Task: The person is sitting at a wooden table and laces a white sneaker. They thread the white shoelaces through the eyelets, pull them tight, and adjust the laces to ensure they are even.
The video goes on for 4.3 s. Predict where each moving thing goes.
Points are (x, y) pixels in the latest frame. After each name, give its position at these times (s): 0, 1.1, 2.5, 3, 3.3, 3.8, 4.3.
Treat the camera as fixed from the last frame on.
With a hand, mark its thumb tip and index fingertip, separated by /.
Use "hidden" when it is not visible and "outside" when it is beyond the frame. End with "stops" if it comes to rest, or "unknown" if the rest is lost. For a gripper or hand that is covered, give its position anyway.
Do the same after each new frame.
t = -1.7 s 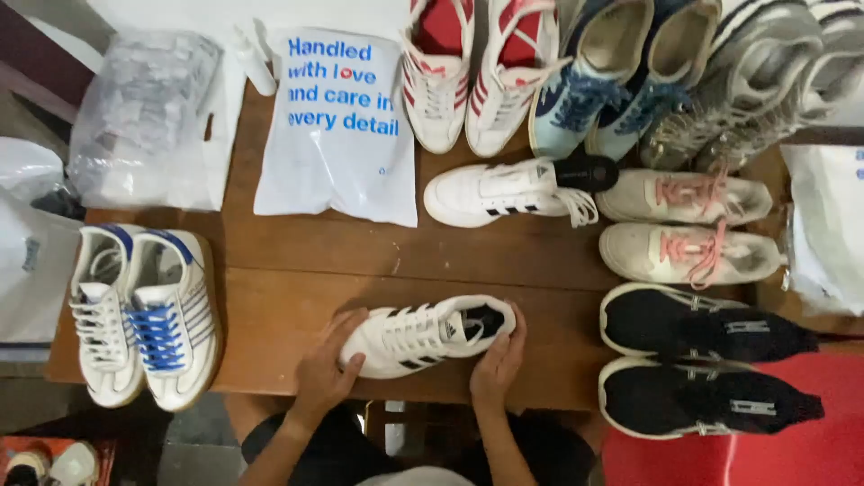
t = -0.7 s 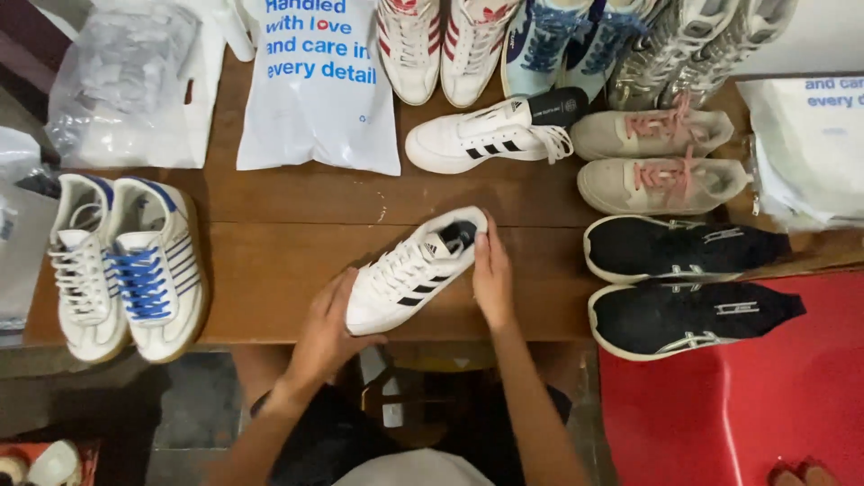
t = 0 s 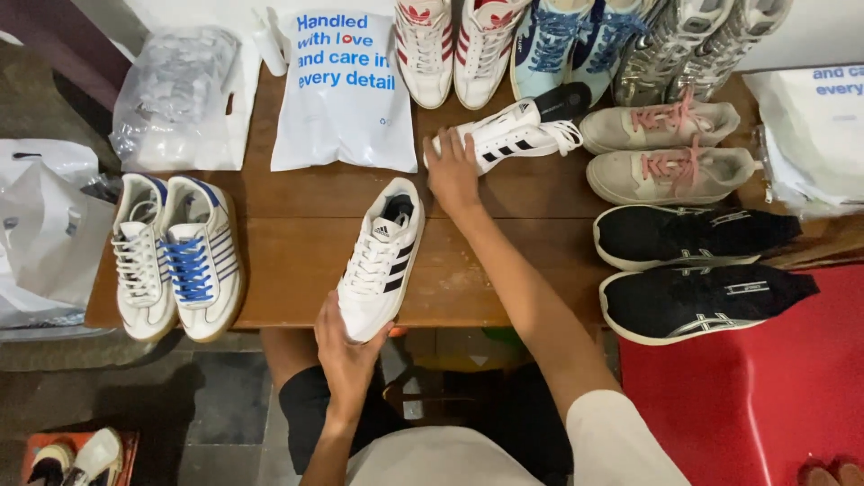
white sneaker with black stripes: (381, 259) (358, 257) (529, 145) (511, 138) (519, 133) (516, 138) (510, 140)
white sneaker with black stripes: (502, 138) (465, 252) (410, 229) stops
black insole: (563, 101) (492, 165) (391, 174) stops
white shoelace: (563, 134) (508, 189) (422, 189) stops
left hand: (389, 326)/(333, 292) (381, 325)/(305, 285) (522, 190)/(482, 148) (478, 175)/(468, 126) (486, 185)/(477, 113) (468, 173)/(483, 103) (361, 232)/(356, 210)
right hand: (440, 166)/(428, 137) (479, 272)/(517, 230) (483, 275)/(507, 245) (478, 271)/(505, 241) (479, 271)/(505, 242) (480, 271)/(507, 243) (479, 276)/(503, 249)

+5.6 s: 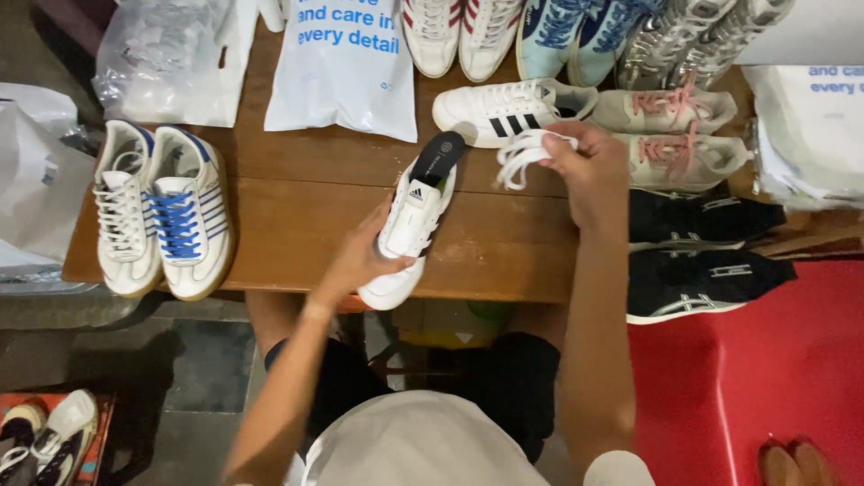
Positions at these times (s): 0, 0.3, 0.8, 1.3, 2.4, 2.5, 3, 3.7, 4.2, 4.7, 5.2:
white sneaker with black stripes: (410, 229) (399, 223) (399, 230) (391, 234) (386, 235) (387, 234) (391, 237) (398, 232) stops
black insole: (437, 157) (460, 180) (451, 193) (436, 191) (420, 201) (417, 202) (423, 200) (431, 205) (436, 201) (433, 205) (428, 204)
white shoelace: (524, 157) (498, 253) stops
left hand: (416, 266)/(393, 196) (385, 249)/(409, 188) (431, 204)/(434, 195) (408, 229)/(409, 215) (389, 235)/(384, 221) (382, 240)/(381, 223) (400, 228)/(402, 209) (403, 242)/(405, 233) stops
right hand: (542, 135)/(549, 125) (529, 216)/(541, 183) (474, 200)/(450, 172) (454, 188)/(455, 179) (448, 201)/(427, 197) (441, 199)/(426, 200) (466, 218)/(427, 188) (450, 195)/(436, 193) (460, 191)/(456, 183) (461, 211)/(444, 206) (445, 207)/(442, 205)

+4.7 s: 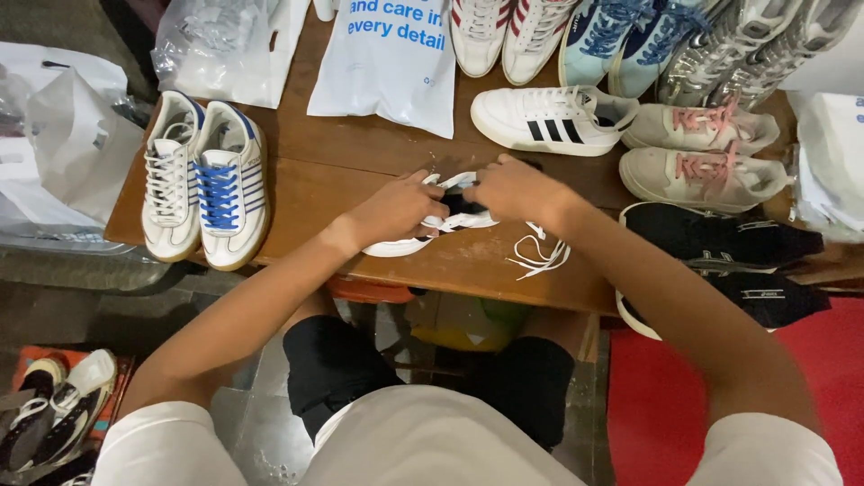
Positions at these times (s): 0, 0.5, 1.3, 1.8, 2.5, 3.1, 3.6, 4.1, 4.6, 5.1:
white sneaker with black stripes: (432, 219) (431, 221) (442, 211) (437, 215) (458, 227) (463, 233) (470, 233) stops
black insole: (462, 201) (458, 199) (478, 191) (469, 196) (489, 198) (490, 198) (495, 182) stops
left hand: (434, 232)/(438, 223) (435, 233)/(441, 221) (437, 234)/(442, 220) (437, 232)/(439, 221) (470, 242)/(471, 230) (474, 247)/(478, 235) (478, 248)/(494, 208) (488, 221)/(479, 200) (490, 205)/(489, 185) (495, 222)/(477, 207)
right hand: (491, 208)/(475, 202) (478, 201)/(475, 200) (501, 152)/(494, 133) (490, 198)/(497, 183) (506, 171)/(513, 168) (503, 172)/(507, 151) (505, 157)/(516, 137) (496, 215)/(507, 222) (491, 202)/(492, 204) (513, 207)/(508, 199)

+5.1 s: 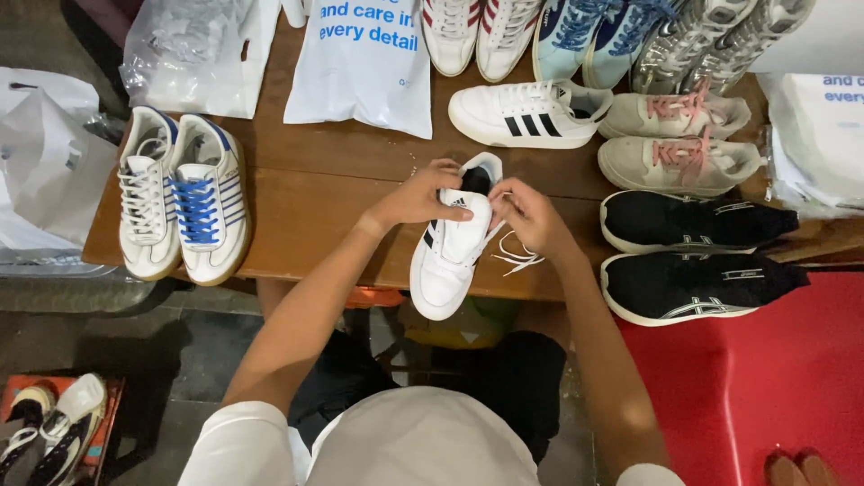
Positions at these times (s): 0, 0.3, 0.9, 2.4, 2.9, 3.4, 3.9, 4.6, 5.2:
white sneaker with black stripes: (454, 238) (456, 238) (449, 218) (469, 217) stops
black insole: (475, 180) (475, 180) (460, 158) stops
white shoelace: (518, 250) (518, 250) (518, 250) (506, 252) (445, 256) (470, 293) (361, 235) (453, 279) (392, 237)
left hand: (476, 222)/(458, 208) (478, 217)/(459, 204) (470, 190)/(455, 176) (393, 193)/(392, 190) (18, 102)/(11, 95) unknown
right hand: (493, 206)/(488, 198) (496, 214)/(506, 189) (452, 231)/(481, 194) (654, 240)/(645, 247) unknown

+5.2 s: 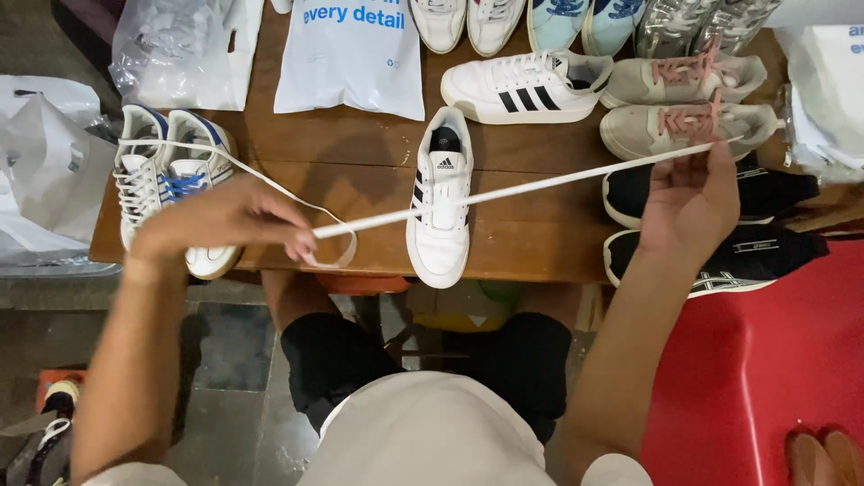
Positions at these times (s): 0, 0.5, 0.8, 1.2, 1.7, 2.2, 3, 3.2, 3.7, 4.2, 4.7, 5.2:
white shoelace: (365, 225) (361, 170) (342, 206) (318, 199) stops
left hand: (304, 247)/(321, 248) (273, 171)/(268, 176) (297, 158)/(309, 136) (501, 223)/(507, 211) (474, 228)/(477, 231) (446, 233)/(451, 229) (450, 238)/(455, 227) (450, 237)/(455, 228) (445, 225)/(459, 221) (443, 232)/(454, 232) (452, 226)/(457, 227) (451, 227)/(450, 223)
right hand: (717, 147)/(716, 137) (669, 173)/(670, 171) (551, 202)/(551, 199) (513, 212)/(510, 209) (489, 230)/(483, 218) (471, 232)/(476, 224) (467, 243)/(462, 238) (471, 239)/(465, 236) (470, 239)/(467, 236) (466, 244)/(465, 242) (460, 238)/(463, 231) (467, 238)/(462, 225)

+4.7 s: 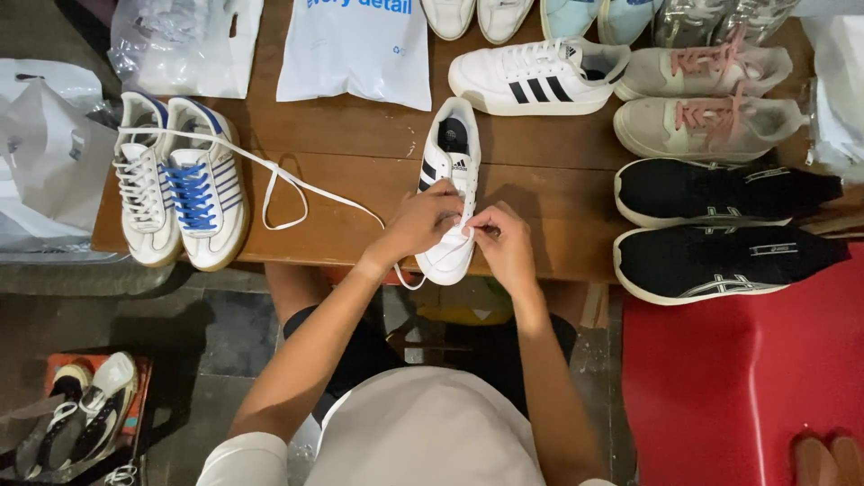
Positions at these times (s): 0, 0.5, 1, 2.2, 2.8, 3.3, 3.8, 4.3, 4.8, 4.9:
left hand: (457, 220)/(463, 221) (456, 220)/(456, 216) (456, 219)/(460, 216) (450, 203)/(452, 204) (439, 212)/(430, 169) (457, 228)/(449, 212) (455, 230)/(451, 229) (442, 229)/(442, 227) (428, 231)/(430, 228) (418, 231)/(420, 227)
right hand: (465, 232)/(468, 225) (472, 232)/(468, 219) (473, 230)/(477, 225) (459, 219)/(466, 214) (503, 99)/(494, 103) (514, 85)/(513, 96) (508, 99)/(511, 95) (474, 217)/(466, 209) (453, 229)/(450, 220) (460, 227)/(456, 220)

